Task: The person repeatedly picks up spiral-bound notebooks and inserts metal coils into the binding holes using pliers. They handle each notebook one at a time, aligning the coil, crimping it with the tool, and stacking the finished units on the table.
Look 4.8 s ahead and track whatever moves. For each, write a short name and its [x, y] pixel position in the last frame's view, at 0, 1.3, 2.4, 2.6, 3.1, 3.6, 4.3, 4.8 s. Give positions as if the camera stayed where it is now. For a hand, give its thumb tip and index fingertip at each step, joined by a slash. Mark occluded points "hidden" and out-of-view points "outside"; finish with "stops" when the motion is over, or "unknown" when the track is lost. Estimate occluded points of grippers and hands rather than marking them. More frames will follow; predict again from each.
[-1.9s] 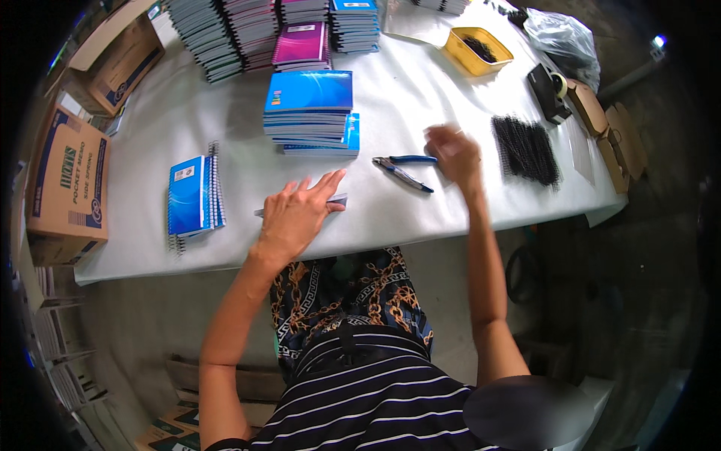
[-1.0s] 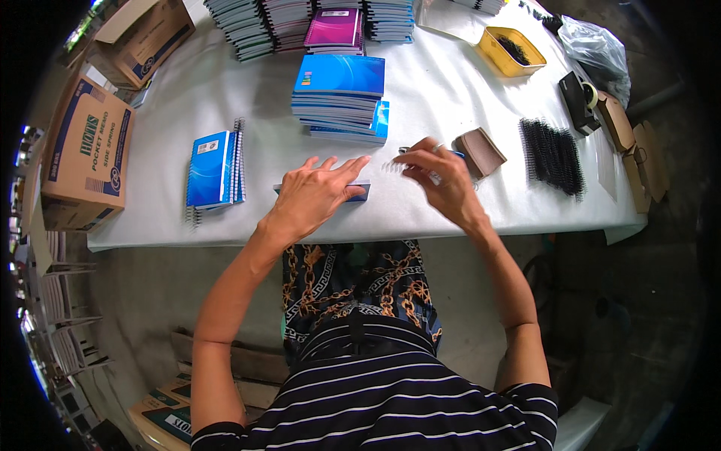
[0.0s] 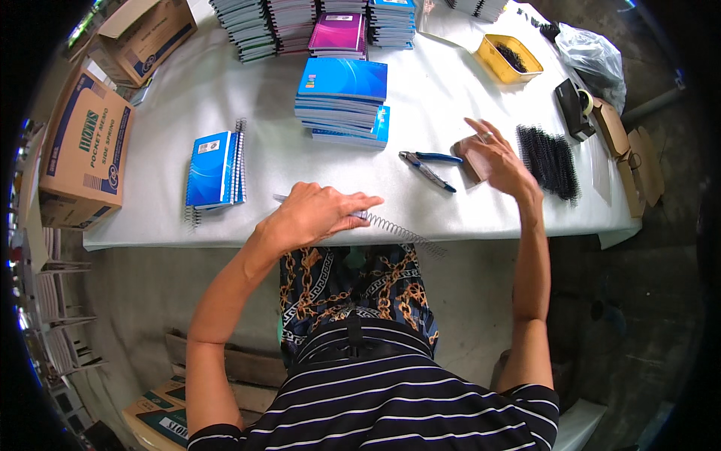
blue-handled pliers: [427, 166] [427, 166] [427, 166] [427, 166] [427, 166] [427, 166] [351, 205] [343, 214]
brown pad: [472, 158] [378, 175] [361, 173] [362, 173] [346, 175] [412, 140] [473, 140] [473, 140]
blue pocket notebook: [324, 210] [340, 191] [348, 194] [354, 194] [350, 191] [353, 188] [319, 166] [315, 169]
black spiral coil: [401, 232] [393, 195] [385, 189] [382, 192] [372, 189] [363, 178] [335, 165] [329, 168]
left hand: [369, 224]/[381, 196] [346, 199]/[350, 141] [339, 192]/[315, 137] [338, 193]/[321, 141] [338, 190]/[316, 137] [334, 193]/[333, 152] [334, 190]/[325, 157] [322, 189]/[317, 155]
right hand: [479, 169]/[462, 153] [412, 184]/[382, 172] [395, 177]/[378, 169] [401, 177]/[375, 172] [374, 177]/[364, 169] [434, 152]/[426, 139] [365, 216]/[359, 189] [347, 204]/[339, 210]

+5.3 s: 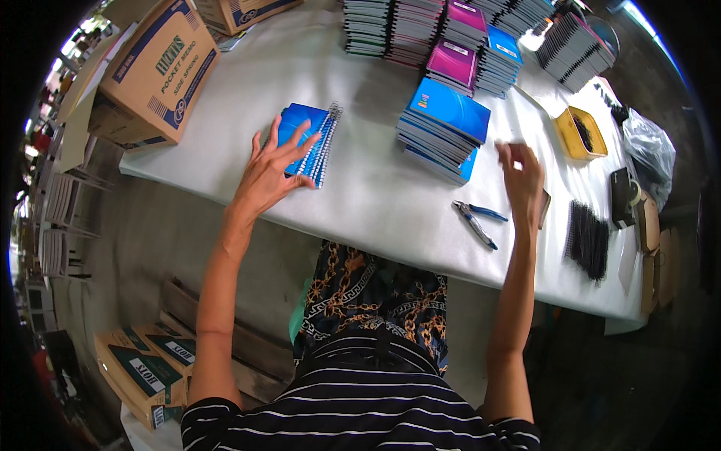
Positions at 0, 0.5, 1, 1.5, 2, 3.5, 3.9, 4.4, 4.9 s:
brown pad: [544, 207] [544, 207] [544, 207] [544, 207] [544, 207] [507, 195] [448, 209] stops
blue pocket notebook: [451, 109] [466, 121] [415, 202] [403, 203] [400, 202] [406, 223] [409, 216] [410, 215] [410, 210]
black spiral coil: hidden hidden hidden [571, 222] [506, 211] [451, 252] [473, 245] [471, 243] [451, 227]
left hand: [314, 183]/[319, 135] [398, 144]/[357, 75] [440, 215]/[443, 149] [431, 210]/[450, 179] [431, 210]/[447, 179] [418, 239]/[454, 192] [414, 229]/[441, 174] [415, 228]/[438, 169] [411, 220]/[431, 163]
right hand: [491, 148]/[498, 148] [490, 132]/[499, 140] [427, 217]/[435, 211] [572, 211]/[579, 212] [504, 210]/[503, 195] [511, 219]/[499, 194] [463, 226]/[448, 206] [465, 223]/[444, 203] [458, 220]/[441, 200]

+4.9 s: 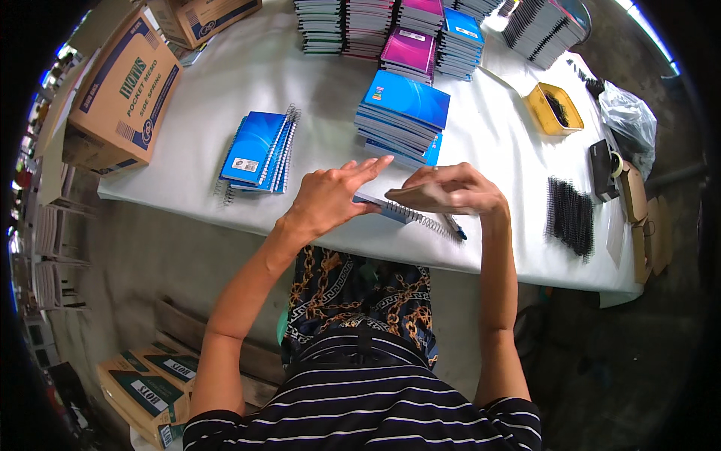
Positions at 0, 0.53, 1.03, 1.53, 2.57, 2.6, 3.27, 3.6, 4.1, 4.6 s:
blue-handled pliers: [453, 224] [453, 224] [453, 224] [453, 224] [383, 220] [385, 221] [434, 202] stops
brown pad: [419, 198] [408, 192] [398, 183] [478, 182] [504, 190] stops
blue pocket notebook: [374, 205] [385, 201] [391, 204] [395, 203] [354, 177] [354, 176] [271, 142] [243, 123] [265, 149] [266, 148]
blue pocket notebook: [407, 98] [407, 98] [407, 98] [407, 98] [407, 98] [407, 98] [407, 98] [407, 98] [407, 98] [423, 100]
black spiral coil: [419, 218] [423, 217] [405, 204] [401, 190] [371, 179] [371, 178] [264, 121] [251, 139] [241, 154] [242, 151]
left hand: [378, 214]/[391, 155] [384, 203]/[366, 134] [380, 202]/[362, 140] [382, 203]/[384, 166] [359, 204]/[368, 165] [359, 205]/[368, 166] [200, 155]/[242, 93] [222, 112]/[225, 97] [259, 149]/[262, 124] [274, 124]/[254, 87]
right hand: [424, 210]/[406, 191] [430, 202]/[407, 182] [407, 193]/[398, 177] [483, 189]/[477, 171] [384, 233]/[380, 208] [384, 232]/[379, 209] [343, 197]/[361, 130] [255, 167]/[244, 140] [284, 143]/[300, 125] [441, 102]/[456, 113]

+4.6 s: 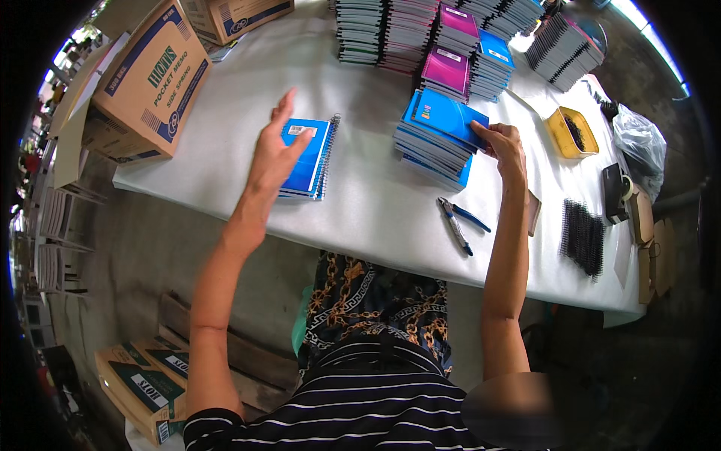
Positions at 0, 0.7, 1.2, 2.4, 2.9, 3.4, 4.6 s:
brown pad: [532, 212] [532, 212] [532, 212] [532, 212] [523, 207] [461, 230] [438, 213]
blue pocket notebook: [449, 118] [406, 213] [402, 213] [399, 215] [399, 230] [400, 226] [399, 217]
black spiral coil: hidden hidden [561, 215] [474, 228] [452, 268] [462, 256] [439, 238]
left hand: [309, 132]/[289, 92] [424, 227]/[401, 148] [422, 219]/[443, 187] [423, 224]/[443, 192] [423, 257]/[451, 227] [409, 238]/[437, 181] [402, 227]/[415, 157]
right hand: [468, 122]/[479, 133] [411, 223]/[418, 211] [559, 203]/[565, 205] [447, 225]/[453, 213] [504, 226]/[506, 202] [456, 237]/[437, 214] [446, 219]/[424, 200]

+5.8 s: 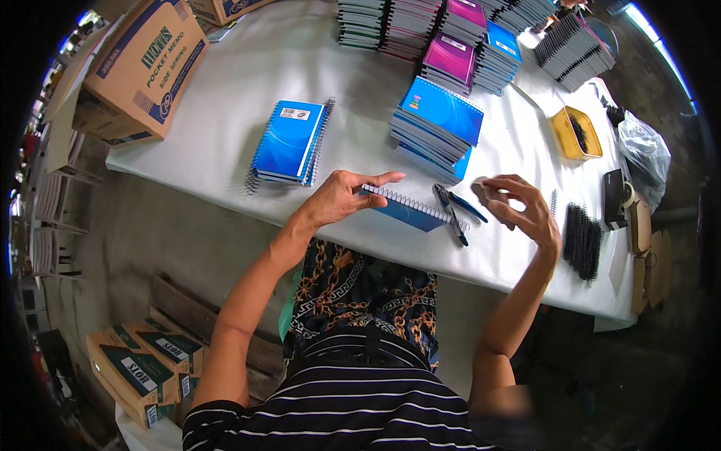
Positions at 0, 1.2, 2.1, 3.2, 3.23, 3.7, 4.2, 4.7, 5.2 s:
blue-handled pliers: [455, 209] [453, 211] [490, 221] stops
brown pad: [491, 200] [528, 209] stops
blue pocket notebook: [406, 209] [353, 145] [286, 136] stops
blue pocket notebook: [443, 109] [443, 109] [457, 127] [398, 199] [397, 200] [396, 200] [397, 200] [397, 200] [394, 207]
black spiral coil: [413, 203] [361, 147] [313, 138] stops
black spiral coil: hidden hidden hidden hidden hidden [550, 205] [487, 211] [465, 221] [455, 235]
left hand: [386, 205]/[395, 166] [356, 173]/[356, 127] [385, 164]/[348, 90] [424, 210]/[448, 183] [422, 210]/[448, 184] [424, 209]/[450, 185] [430, 213]/[449, 184] [430, 211]/[450, 182] [427, 229]/[442, 206]
right hand: [488, 209]/[486, 185] [448, 214]/[442, 200] [477, 140]/[483, 142] [412, 224]/[431, 187] [416, 225]/[432, 188] [547, 195]/[552, 199] [481, 207]/[480, 193] [453, 220]/[450, 211] [461, 220]/[460, 215]

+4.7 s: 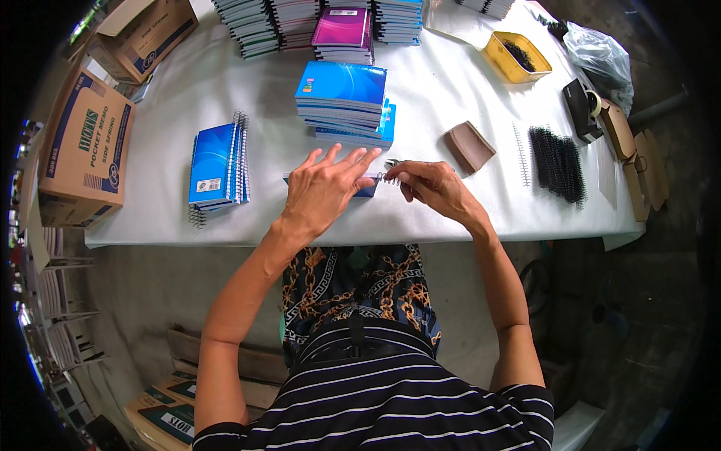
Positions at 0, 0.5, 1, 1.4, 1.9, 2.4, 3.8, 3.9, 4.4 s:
blue-handled pliers: [397, 165] [397, 165] [397, 165] [397, 165] [397, 165] [397, 165] [397, 165] [397, 165] [417, 166]
brown pad: [469, 147] [469, 147] [422, 169] [384, 189] [384, 183] [350, 182] [462, 150] stops
blue pocket notebook: [332, 185] [332, 193] [330, 210] [334, 202] [336, 197] [330, 197] [326, 198] [326, 199] [329, 185]
black spiral coil: [412, 183] [406, 200] [408, 220] [411, 216] [396, 204] [371, 199] [342, 188] [343, 191] [340, 173]
left hand: [370, 184]/[380, 148] [373, 203]/[382, 175] [352, 217]/[366, 160] [354, 212]/[362, 150] [345, 208]/[353, 143] [333, 202]/[316, 130] [317, 207]/[313, 150] [317, 207]/[320, 156] [332, 197]/[324, 157]
right hand: [398, 185]/[393, 178] [407, 182]/[404, 178] [438, 187]/[419, 164] [417, 200]/[380, 178] [408, 194]/[372, 178] [376, 182]/[359, 171] [349, 196]/[349, 176] [349, 198]/[350, 172] [418, 179]/[420, 156]

